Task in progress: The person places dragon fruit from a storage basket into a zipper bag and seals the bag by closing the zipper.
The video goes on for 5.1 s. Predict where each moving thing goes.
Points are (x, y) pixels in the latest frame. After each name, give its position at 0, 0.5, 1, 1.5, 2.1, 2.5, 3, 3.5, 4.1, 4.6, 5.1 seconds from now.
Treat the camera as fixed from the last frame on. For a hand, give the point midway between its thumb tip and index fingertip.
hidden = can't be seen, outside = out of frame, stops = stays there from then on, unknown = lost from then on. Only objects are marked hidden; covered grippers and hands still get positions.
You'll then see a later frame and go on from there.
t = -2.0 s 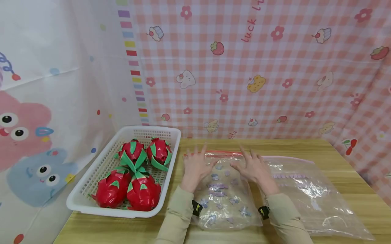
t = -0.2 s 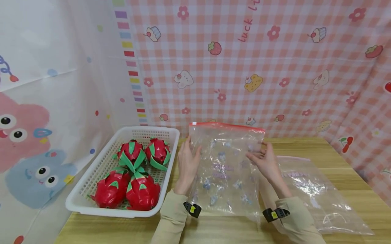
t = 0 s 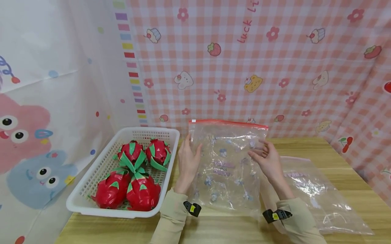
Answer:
clear zipper bag with red seal: (226, 167) (231, 157) (233, 155) (233, 159) (233, 161) (233, 163) (230, 155) (228, 152) (226, 152) stops
left hand: (195, 138) (198, 131) (214, 125) (211, 127) (209, 136) (205, 130) (203, 132) (198, 139) (196, 147) (186, 138) (166, 138)
right hand: (251, 144) (256, 141) (254, 141) (248, 151) (228, 122) (220, 130) (224, 125) (225, 128) stops

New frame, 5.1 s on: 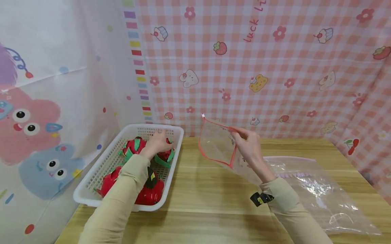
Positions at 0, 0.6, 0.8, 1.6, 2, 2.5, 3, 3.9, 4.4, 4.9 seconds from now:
red dragon fruit with green leaves: (164, 151) (164, 149) (164, 149) (165, 149) (165, 148) (166, 145) (167, 142) (172, 120) (182, 123) (202, 134)
left hand: (170, 135) (170, 139) (169, 139) (169, 140) (171, 142) (171, 142) (173, 139) (177, 123) (185, 129) (201, 142)

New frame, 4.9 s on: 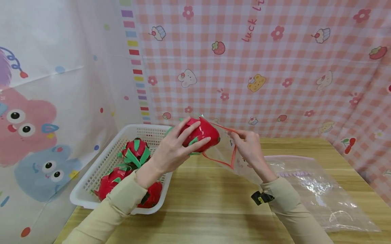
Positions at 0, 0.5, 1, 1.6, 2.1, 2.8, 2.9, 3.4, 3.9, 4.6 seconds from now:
clear zipper bag with red seal: (230, 152) (234, 157) (238, 160) (237, 161) (234, 161) (236, 161) (236, 161) (233, 166) (232, 169) (231, 163)
red dragon fruit with green leaves: (201, 135) (208, 138) (215, 150) (217, 153) (221, 158) (221, 157) (222, 157) (224, 164) (229, 172) (224, 170)
left hand: (200, 143) (207, 148) (214, 159) (219, 165) (222, 162) (219, 162) (220, 162) (223, 170) (223, 176) (215, 164)
right hand: (227, 131) (225, 132) (225, 131) (223, 129) (223, 129) (227, 129) (226, 129) (223, 128) (226, 128) (232, 125)

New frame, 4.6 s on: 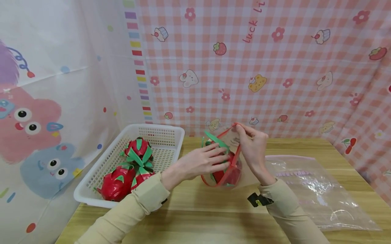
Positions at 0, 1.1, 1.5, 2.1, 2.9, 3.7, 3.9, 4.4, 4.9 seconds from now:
clear zipper bag with red seal: (232, 162) (229, 159) (227, 161) (224, 164) (225, 155) stops
red dragon fruit with green leaves: (225, 169) (228, 164) (220, 163) (218, 178) (222, 165) stops
left hand: (217, 162) (207, 161) (203, 147) (198, 140) (202, 132) (179, 123) (166, 123) (152, 138) (150, 140)
right hand: (233, 124) (237, 121) (239, 128) (242, 126) (240, 121) stops

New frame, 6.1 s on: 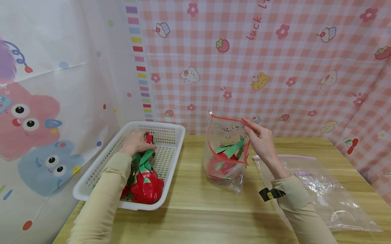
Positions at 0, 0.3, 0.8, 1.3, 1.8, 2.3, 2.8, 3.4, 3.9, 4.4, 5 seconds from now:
red dragon fruit with green leaves: (142, 143) (143, 140) (146, 132) (154, 124) (167, 122) (179, 121) (196, 119) (217, 123) (222, 133) (221, 136) (216, 133)
left hand: (153, 138) (155, 136) (157, 129) (163, 124) (175, 124) (185, 124) (200, 124) (221, 127) (226, 135) (224, 128) (221, 122)
right hand: (240, 121) (240, 121) (241, 121) (241, 121) (239, 119) (237, 119) (236, 118) (233, 117) (234, 116) (233, 117) (230, 122)

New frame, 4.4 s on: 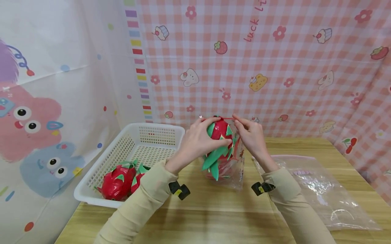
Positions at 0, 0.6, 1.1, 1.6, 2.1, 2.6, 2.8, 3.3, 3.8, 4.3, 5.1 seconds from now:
red dragon fruit with green leaves: (222, 168) (220, 167) (220, 167) (222, 166) (220, 172) (225, 175) (225, 175) (225, 175) (230, 171) stops
red dragon fruit with green leaves: (218, 136) (214, 133) (211, 140) (212, 141) (213, 143) (211, 151) (209, 154) (210, 154) (209, 151) (212, 151) (210, 155)
left hand: (223, 128) (220, 123) (199, 141) (194, 139) (198, 139) (195, 129) (204, 134) (198, 130) (192, 125) (189, 127) (193, 130)
right hand: (231, 118) (229, 122) (231, 122) (234, 120) (235, 115) (237, 120) (237, 120) (241, 154) (261, 134) (264, 129) (254, 131)

